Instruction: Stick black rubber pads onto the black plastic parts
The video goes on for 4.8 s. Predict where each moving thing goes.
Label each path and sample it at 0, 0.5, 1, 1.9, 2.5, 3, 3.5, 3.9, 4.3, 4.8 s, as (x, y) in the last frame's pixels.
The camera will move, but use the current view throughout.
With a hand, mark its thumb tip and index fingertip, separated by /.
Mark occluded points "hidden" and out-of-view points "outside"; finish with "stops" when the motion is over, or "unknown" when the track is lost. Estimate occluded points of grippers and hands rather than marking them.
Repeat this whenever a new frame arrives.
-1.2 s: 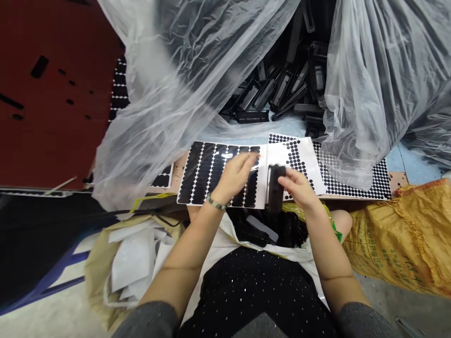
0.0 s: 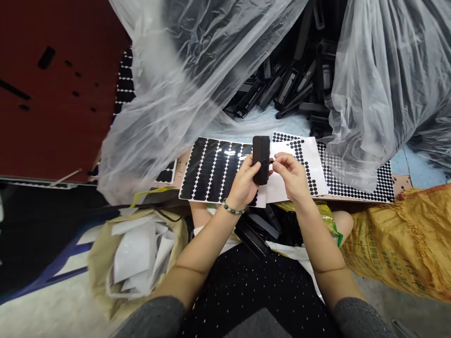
black plastic part: (261, 160) (259, 164) (297, 159) (300, 161) (268, 145) (262, 181) (268, 191) (268, 190) (269, 189) (269, 195)
sheet of oblong black pads: (222, 172) (222, 172) (226, 173) (234, 177) (228, 173) stops
left hand: (263, 160)/(261, 155) (259, 164)/(256, 159) (257, 150)/(261, 140) (265, 144)/(249, 140) (276, 161)/(270, 155) (263, 180)/(268, 171) (266, 197)/(275, 184) (265, 198)/(275, 185) (273, 200)/(275, 184) (271, 204)/(272, 192)
right hand: (270, 161)/(273, 164) (264, 165)/(278, 164) (293, 158)/(309, 146) (278, 170)/(275, 164) (294, 171)/(294, 164) (281, 186)/(283, 190) (279, 188)/(283, 192) (279, 188)/(283, 193) (282, 186)/(283, 190) (285, 191)/(285, 197)

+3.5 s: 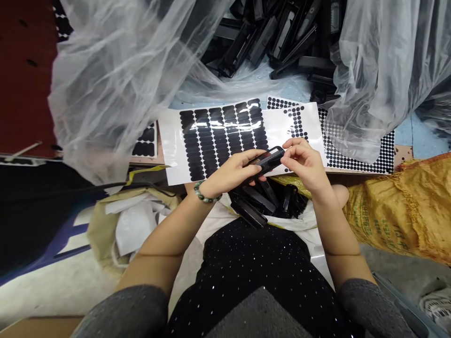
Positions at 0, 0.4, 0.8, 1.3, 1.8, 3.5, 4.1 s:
black plastic part: (265, 162) (265, 162) (266, 160) (266, 167) (265, 163) (277, 227) hidden
left hand: (263, 168)/(272, 156) (262, 169)/(273, 156) (270, 171)/(272, 155) (268, 174)/(269, 162) (267, 175)/(269, 162) (256, 116)/(258, 118) unknown
right hand: (277, 156)/(282, 163) (277, 157)/(281, 163) (280, 155)/(282, 160) (283, 160)/(284, 167) (279, 161)/(282, 167) (289, 175)/(286, 169) (306, 152)/(304, 161)

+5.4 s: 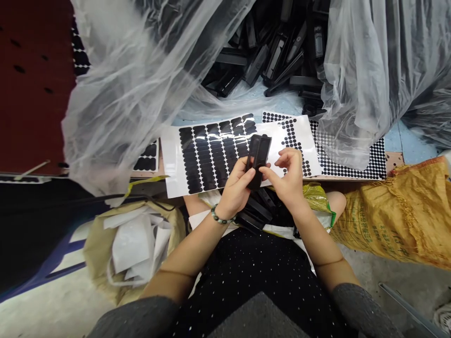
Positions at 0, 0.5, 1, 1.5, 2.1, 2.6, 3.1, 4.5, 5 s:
black plastic part: (257, 161) (237, 167) (235, 159) (251, 162) (258, 177) (258, 177) (260, 176) (274, 225) (274, 225)
oblong black rubber pad: hidden hidden hidden (273, 166) (265, 176) (266, 175) hidden hidden hidden
left hand: (255, 166)/(254, 161) (238, 171)/(236, 167) (235, 161)/(233, 158) (250, 162)/(251, 160) (254, 178)/(262, 172) (255, 178)/(262, 173) (260, 181)/(263, 174) (239, 95)/(242, 87) (237, 125)/(243, 132)

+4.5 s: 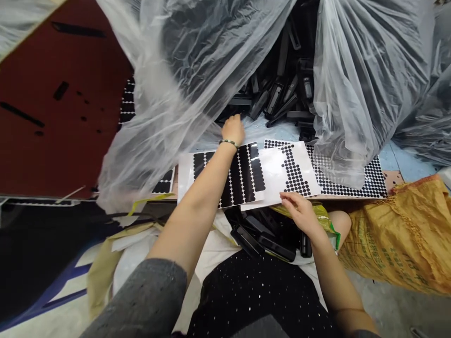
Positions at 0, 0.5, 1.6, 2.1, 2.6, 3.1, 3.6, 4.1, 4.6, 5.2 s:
black plastic part: hidden (248, 159) (245, 171) (259, 186) (260, 187) (263, 189) (268, 230) stops
black plastic part: hidden hidden hidden hidden hidden hidden (259, 107) (248, 148) (255, 172) (252, 173)
left hand: (242, 127)/(246, 121) (241, 152)/(245, 157) (248, 177)/(245, 174) (254, 188)/(255, 184) (257, 192)/(257, 188) (261, 194)/(264, 189) (262, 119)/(258, 103) (251, 153)/(248, 148) (256, 175)/(255, 171) (252, 178)/(252, 171)
right hand: (283, 199)/(277, 195) (282, 167)/(280, 166) (260, 185)/(266, 184) (268, 179)/(272, 182) (267, 181)/(270, 184) (274, 179)/(273, 169) (285, 202)/(279, 194) (285, 164)/(284, 163) (263, 172)/(266, 173) (261, 179)/(269, 177)

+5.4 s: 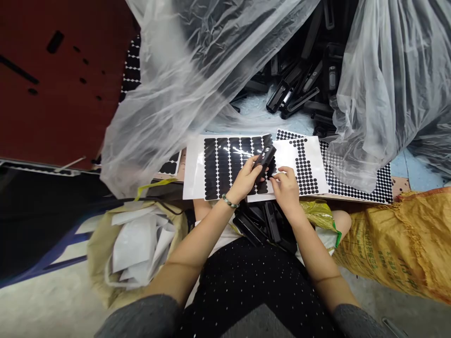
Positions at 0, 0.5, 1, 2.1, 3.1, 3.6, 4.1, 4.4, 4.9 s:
black plastic part: (263, 163) (268, 178) (270, 177) hidden hidden hidden hidden hidden hidden
black plastic part: hidden hidden hidden hidden (264, 165) (265, 170) (256, 157) (255, 170) (258, 174)
left hand: (263, 166)/(263, 158) (266, 180)/(269, 171) (272, 185)/(272, 172) (281, 110)/(284, 101) (265, 166)/(263, 162) (266, 172)/(265, 167) (258, 157)/(255, 154) (265, 176)/(257, 158) (271, 182)/(259, 160)
right hand: (272, 177)/(273, 182) (278, 171)/(281, 174) (281, 171)/(289, 157) (299, 190)/(295, 185) (272, 167)/(276, 167) (268, 170)/(274, 171) (273, 171)/(275, 176) (279, 169)/(281, 175) (278, 174)/(281, 181)

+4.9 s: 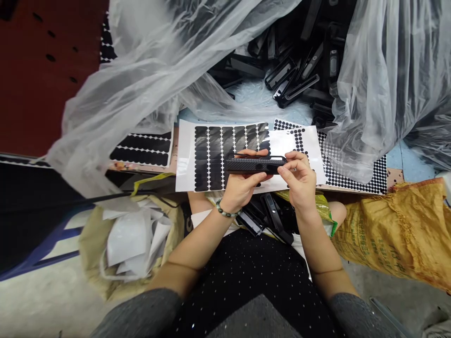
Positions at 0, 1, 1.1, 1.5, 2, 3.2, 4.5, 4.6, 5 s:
black plastic part: (255, 164) (263, 169) (277, 174) hidden hidden hidden hidden hidden hidden
bunch of black plastic parts: hidden hidden hidden hidden (271, 66) (285, 131) (264, 156) (264, 156) (268, 159)
left hand: (269, 172)/(257, 151) (273, 177)/(259, 161) (273, 166)/(271, 152) (294, 108)/(298, 89) (265, 81)/(259, 81) (284, 143)/(277, 140) (260, 159)/(260, 160) (261, 160)/(259, 160) (265, 163)/(263, 163)
right hand: (276, 165)/(280, 172) (284, 162)/(283, 149) (292, 167)/(289, 156) (298, 186)/(293, 178) (296, 142)/(293, 140) (289, 143)/(291, 150) (279, 156)/(280, 161) (280, 156)/(281, 160) (280, 157)/(289, 144)

